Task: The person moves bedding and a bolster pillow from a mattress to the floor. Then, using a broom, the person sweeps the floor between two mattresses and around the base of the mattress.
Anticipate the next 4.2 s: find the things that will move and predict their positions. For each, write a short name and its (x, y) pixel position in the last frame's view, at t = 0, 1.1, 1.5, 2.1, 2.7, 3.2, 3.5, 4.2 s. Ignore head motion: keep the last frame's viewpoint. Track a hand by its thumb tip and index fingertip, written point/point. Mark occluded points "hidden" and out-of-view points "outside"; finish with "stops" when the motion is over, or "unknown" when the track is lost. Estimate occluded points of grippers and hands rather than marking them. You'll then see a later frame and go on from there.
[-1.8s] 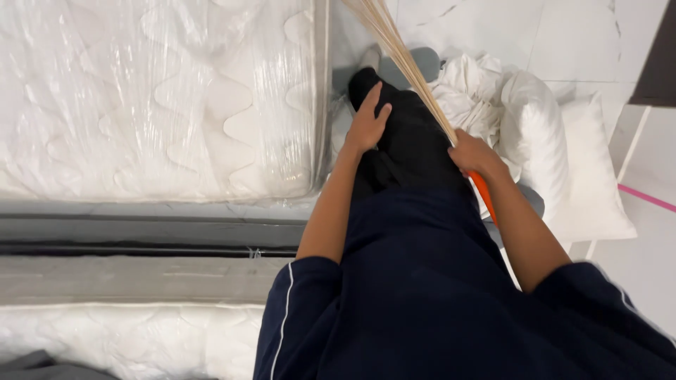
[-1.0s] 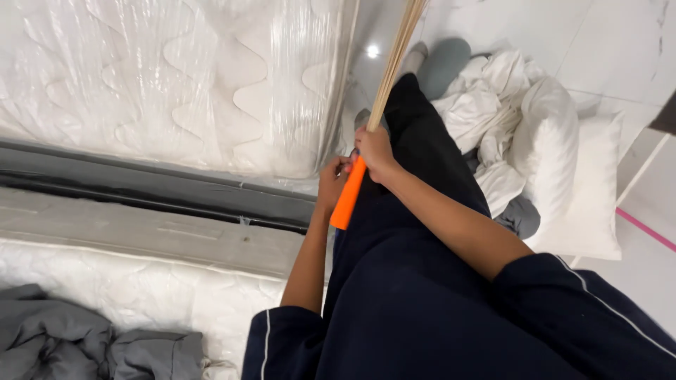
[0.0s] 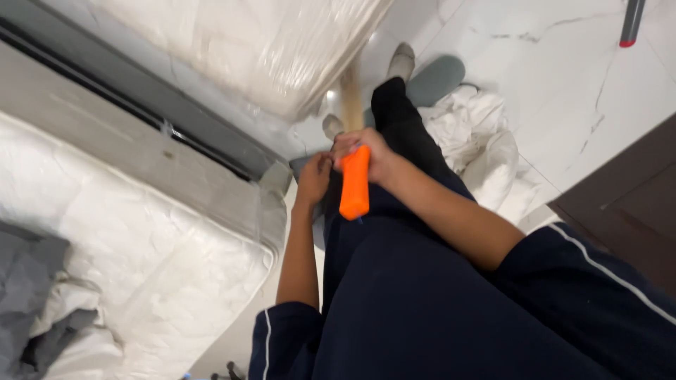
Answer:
stick broom with orange handle: (352, 116) (410, 162) (495, 147) (479, 47) outside outside outside outside
left hand: (330, 165)/(329, 155) (299, 181)/(305, 178) (319, 145)/(325, 142) (375, 53)/(380, 40) outside outside outside outside
right hand: (335, 143)/(347, 146) (434, 175)/(442, 178) (499, 165)/(501, 167) (428, 57)/(427, 64) outside outside outside outside

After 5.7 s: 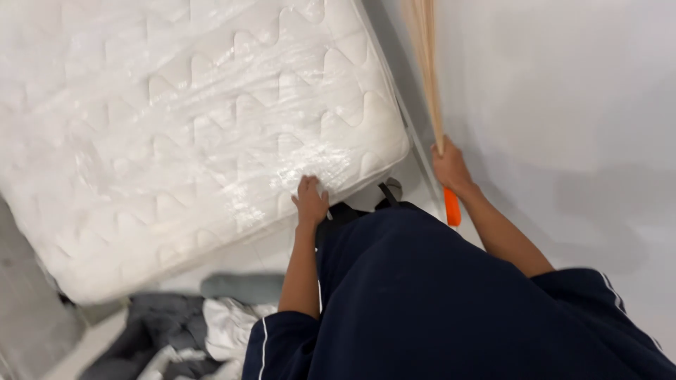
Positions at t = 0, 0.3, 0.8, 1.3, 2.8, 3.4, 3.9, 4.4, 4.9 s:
stick broom with orange handle: (434, 111) (425, 107) (418, 96) (402, 69) outside outside outside outside outside
left hand: (326, 192)/(319, 180) (333, 201)/(319, 182) (313, 182)/(312, 182) (305, 178)/(311, 178) outside outside outside outside outside
right hand: (433, 147)/(435, 147) (432, 143)/(433, 151) (426, 136)/(430, 142) (399, 95)/(406, 98) outside outside outside outside outside

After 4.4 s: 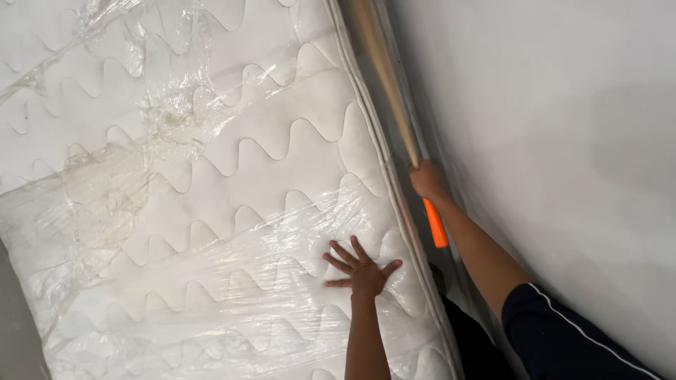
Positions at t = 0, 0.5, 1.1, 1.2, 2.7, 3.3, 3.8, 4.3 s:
stick broom with orange handle: (404, 125) (405, 78) (388, 120) (416, 110) (473, 321) (455, 335) outside outside
left hand: (403, 263)/(347, 237) (401, 258)/(348, 237) (402, 258)/(350, 233) (402, 256)/(349, 233) outside outside outside outside
right hand: (409, 164)/(412, 168) (400, 116)/(402, 125) (398, 155)/(407, 161) (415, 147)/(420, 162) (473, 365)/(474, 371) outside outside outside

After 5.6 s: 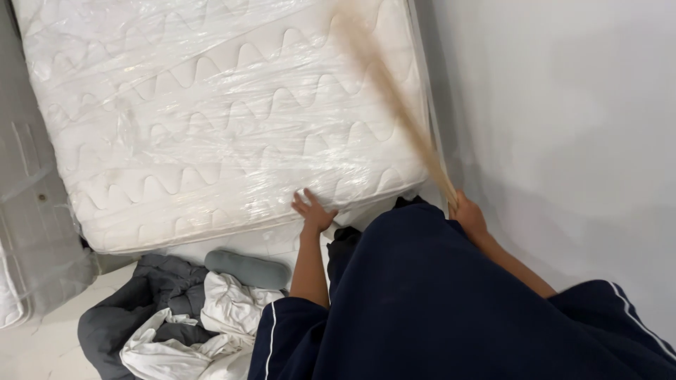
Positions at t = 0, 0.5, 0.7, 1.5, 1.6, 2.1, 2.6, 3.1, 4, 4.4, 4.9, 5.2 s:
stick broom with orange handle: (417, 142) (364, 186) (430, 176) (317, 160) (298, 174) (272, 176) (214, 196) (195, 198) (400, 162) (431, 171) (317, 186) (256, 205)
left hand: (338, 209)/(303, 189) (293, 250)/(285, 226) (283, 256)/(273, 239) (273, 265)/(271, 258) (272, 270)/(271, 265) (226, 271)/(229, 266) (205, 291)/(211, 288) (200, 267)/(204, 261) (240, 227)/(221, 205) (236, 227)/(221, 205) (216, 256)/(217, 244) (213, 297)/(219, 293)
right hand: (451, 198)/(456, 190) (407, 233)/(411, 225) (410, 228)/(415, 231) (347, 201)/(352, 198) (340, 199)/(346, 194) (299, 217)/(306, 214) (249, 227)/(254, 222) (239, 223)/(245, 218) (393, 205)/(396, 208) (406, 208)/(404, 214) (322, 235)/(331, 236) (257, 249)/(264, 246)

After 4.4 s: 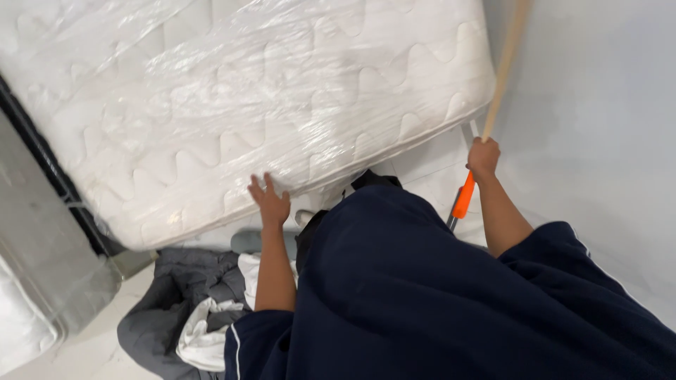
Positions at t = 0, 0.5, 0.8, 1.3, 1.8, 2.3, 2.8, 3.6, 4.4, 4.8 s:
stick broom with orange handle: (500, 95) (377, 132) (320, 160) (230, 209) (188, 91) (115, 106) (96, 174) (78, 129) (82, 133) (87, 139)
left hand: (287, 194)/(266, 173) (269, 229)/(267, 217) (266, 274)/(269, 269) (251, 276)/(254, 272) (217, 249)/(217, 245) (179, 261)/(178, 255) (135, 300)/(136, 293) (31, 289)/(55, 277) outside outside
right hand: (474, 139)/(470, 147) (389, 183)/(397, 184) (325, 209)/(330, 205) (276, 205)/(276, 197) (238, 143)/(251, 143) (163, 154)/(178, 153) (127, 196)/(136, 201) (106, 179)/(122, 177) (109, 178)/(123, 177) (98, 182)/(114, 182)

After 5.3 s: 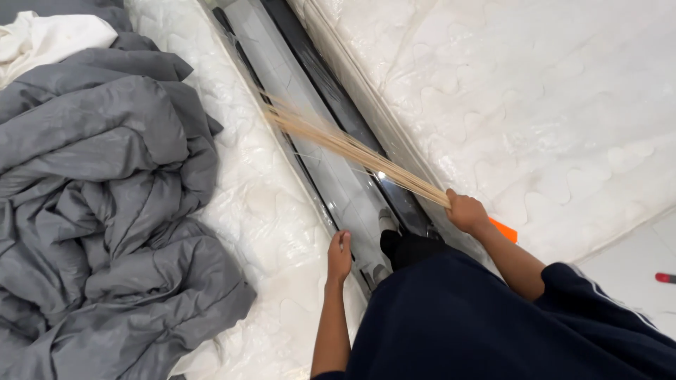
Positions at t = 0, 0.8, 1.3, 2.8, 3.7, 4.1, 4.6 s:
stick broom with orange handle: (399, 176) (426, 133) (429, 73) (438, 30) outside (395, 14) (357, 28)
left hand: (345, 234)/(346, 232) (342, 144)/(334, 140) (304, 114)/(299, 112) (304, 55)/(304, 55) (307, 83)/(309, 81) (305, 89)/(307, 89) (306, 79)/(307, 77)
right hand: (447, 208)/(450, 196) (456, 167)/(462, 169) (419, 117)/(423, 127) (436, 58)/(439, 69) (427, 10)/(429, 21) (399, 36)/(403, 46) (381, 46)/(386, 51)

